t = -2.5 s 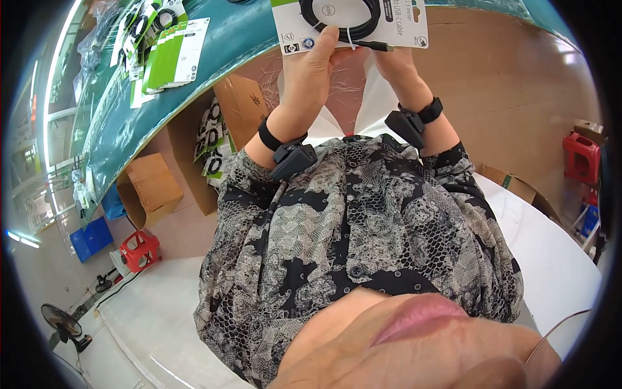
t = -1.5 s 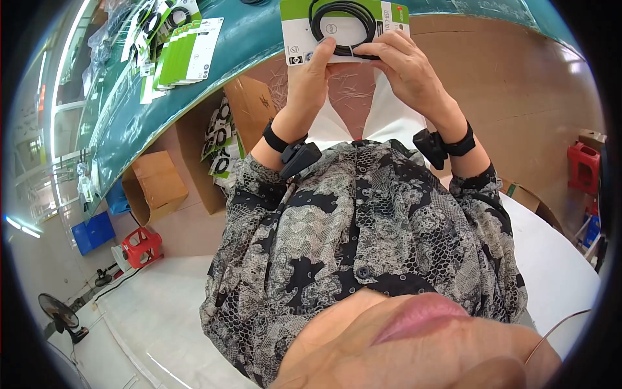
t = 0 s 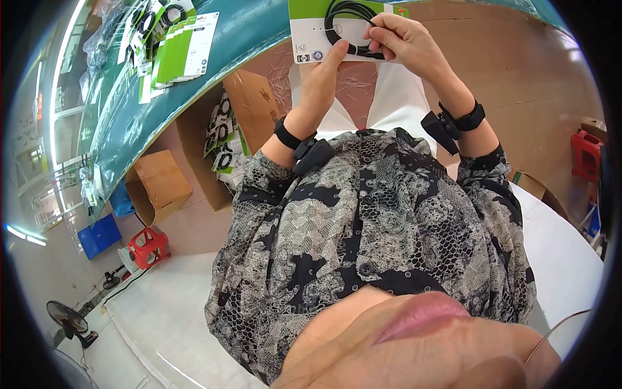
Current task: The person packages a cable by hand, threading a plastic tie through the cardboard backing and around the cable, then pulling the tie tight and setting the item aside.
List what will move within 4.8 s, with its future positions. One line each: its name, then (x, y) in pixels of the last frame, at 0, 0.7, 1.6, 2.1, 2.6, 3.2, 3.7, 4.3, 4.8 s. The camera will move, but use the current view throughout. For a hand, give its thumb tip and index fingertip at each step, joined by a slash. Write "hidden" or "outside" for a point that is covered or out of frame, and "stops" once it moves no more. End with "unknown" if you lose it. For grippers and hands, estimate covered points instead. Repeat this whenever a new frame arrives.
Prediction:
green and white backing card: (348, 27) (343, 30) (337, 35) (336, 41) (347, 34) (358, 55) (364, 103) (359, 151) (354, 147)
coiled black cable: (353, 27) (348, 26) (345, 29) (346, 40) (357, 34) (370, 39) (366, 92) (367, 134) (360, 138)
left hand: (342, 42)/(343, 33) (339, 40)/(341, 28) (331, 44)/(333, 33) (333, 46)/(331, 37) (337, 45)/(344, 38) (356, 86)/(364, 65) (358, 100)/(346, 83) (367, 144)/(360, 142) (350, 151)/(345, 149)
right hand: (370, 27)/(364, 34) (362, 58)/(358, 19) (377, 61)/(364, 49) (375, 68)/(352, 55) (385, 54)/(367, 42) (400, 46)/(391, 40) (379, 82)/(372, 57) (375, 140)/(366, 130) (376, 134)/(361, 131)

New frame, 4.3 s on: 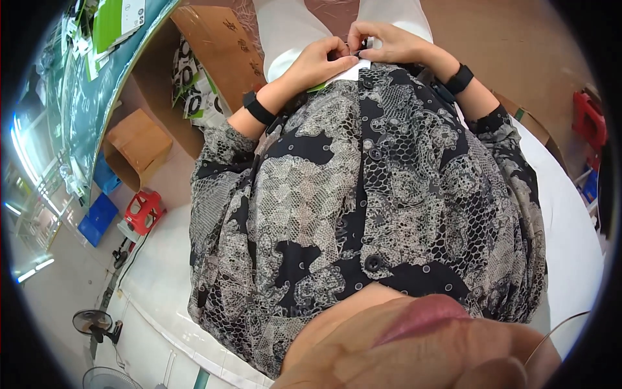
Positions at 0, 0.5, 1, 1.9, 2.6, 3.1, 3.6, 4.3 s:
green and white backing card: (345, 71) (338, 66) (350, 37) outside outside outside outside outside
coiled black cable: (354, 51) (344, 55) (337, 27) outside outside outside outside outside
left hand: (354, 62)/(345, 60) (333, 71)/(326, 70) (341, 41)/(332, 27) outside outside outside outside outside
right hand: (365, 57)/(352, 46) (364, 51)/(346, 47) (335, 9)/outside outside outside unknown

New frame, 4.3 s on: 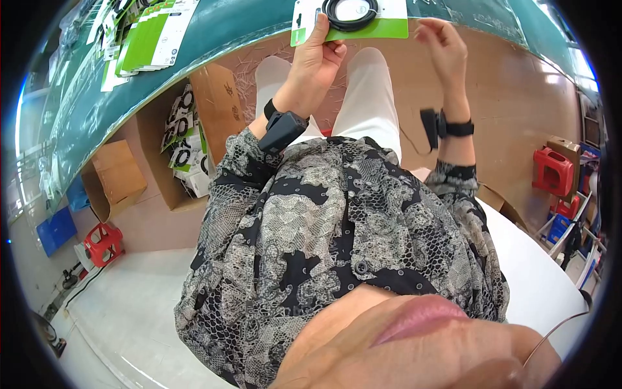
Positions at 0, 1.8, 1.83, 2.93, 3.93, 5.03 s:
green and white backing card: (350, 14) (290, 10) (287, 10) (337, 8) (326, 10) (328, 20)
coiled black cable: (350, 10) hidden hidden (338, 4) (339, 6) (345, 12)
white plastic zip tie: (418, 18) (346, 33) (344, 32) (356, 38) hidden hidden
left hand: (318, 16)/(326, 19) (297, 12)/(301, 14) (293, 12)/(298, 14) (302, 0)/outside (300, 27)/(328, 19) (309, 35)/(327, 29)
right hand: (422, 28)/(420, 22) (368, 38)/(367, 30) (366, 37)/(365, 29) (391, 34)/(405, 26) (332, 34)/(328, 23) (342, 42)/(335, 32)

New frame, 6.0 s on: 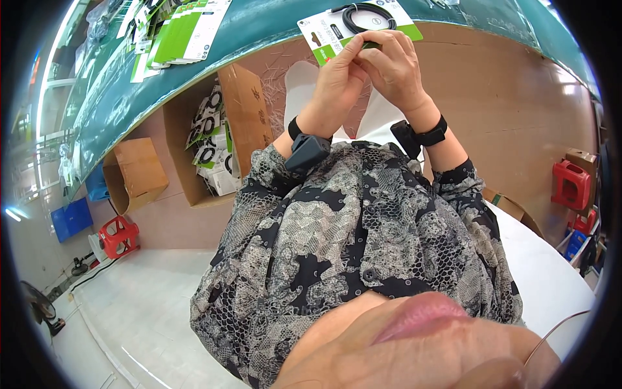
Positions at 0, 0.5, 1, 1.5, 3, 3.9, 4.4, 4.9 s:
green and white backing card: (358, 28) (357, 21) (357, 28) (363, 27) (416, 92) (412, 82) (417, 102) (413, 106)
coiled black cable: (369, 19) (368, 17) (369, 28) (372, 25) hidden (434, 98) (437, 130) hidden
white plastic zip tie: hidden (374, 41) (383, 37) (380, 67) (424, 73) (408, 28) (421, 49) (417, 53)
left hand: (351, 38)/(355, 32) (344, 39)/(342, 29) (360, 47)/(361, 37) (361, 44)/(361, 33) (399, 89)/(403, 67) (404, 101)/(398, 64) (406, 111)/(404, 76) (398, 118)/(399, 82)
right hand: (368, 56)/(363, 51) (389, 45)/(394, 46) (380, 57)/(385, 55) (391, 61)/(393, 61) (416, 83)/(420, 63) (410, 81)/(396, 65) (401, 89)/(399, 69) (408, 99)/(410, 77)

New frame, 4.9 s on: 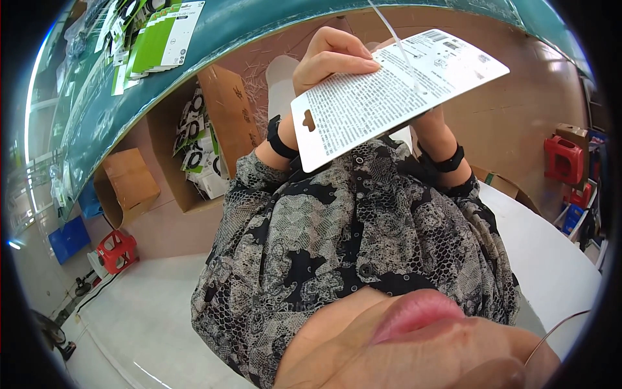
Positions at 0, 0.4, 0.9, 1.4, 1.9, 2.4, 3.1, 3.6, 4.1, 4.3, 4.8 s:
green and white backing card: (394, 91) (399, 107) (404, 110) (402, 106) (353, 17) (349, 14) (348, 13) (348, 14) (348, 16) (349, 16) (353, 19)
white plastic zip tie: (395, 37) (424, 59) (436, 79) (431, 82) (376, 57) (369, 35) stops
left hand: (379, 105)/(377, 68) (385, 112)/(389, 76) (390, 111)/(395, 77) (387, 111)/(391, 78) (351, 37)/(354, 42) (343, 29)/(349, 37) (344, 29)/(344, 32) (350, 33)/(348, 34) (350, 34)/(349, 34) (351, 34)/(350, 35) (356, 38)/(352, 36)
right hand: (389, 85)/(389, 63) (420, 107)/(416, 84) (435, 110)/(419, 89) (426, 100)/(403, 79) (386, 65)/(374, 53) (383, 37)/(382, 22) (373, 33)/(374, 27) (377, 39)/(376, 34) stops

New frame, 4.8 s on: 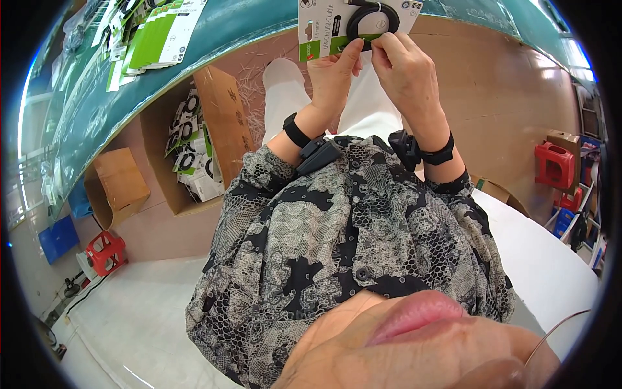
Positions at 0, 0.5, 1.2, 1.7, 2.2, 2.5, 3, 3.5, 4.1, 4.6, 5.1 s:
green and white backing card: (358, 24) (349, 23) (352, 24) (354, 26) (357, 29) (354, 30) (365, 45) (372, 51) (363, 54) (362, 62) (363, 69)
coiled black cable: (372, 25) (361, 23) (367, 25) (369, 28) (371, 30) (361, 32) (371, 45) (378, 50) (375, 57) (380, 64) (379, 71)
white plastic zip tie: (368, 41) (365, 41) (365, 43) (367, 44) (362, 41) (356, 56) (362, 67) (370, 71) (367, 75) (368, 81) (365, 82)
left hand: (360, 44)/(356, 42) (348, 39)/(344, 34) (355, 43)/(348, 28) unknown
right hand: (379, 47)/(380, 44) (378, 47)/(381, 46) (375, 48)/(379, 48) (374, 47)/(378, 46) (368, 39)/(374, 37) (428, 41)/(428, 39) (371, 51)/(371, 40) (370, 52)/(369, 51) (378, 82)/(376, 63) (382, 90)/(380, 79) (377, 92)/(378, 83)

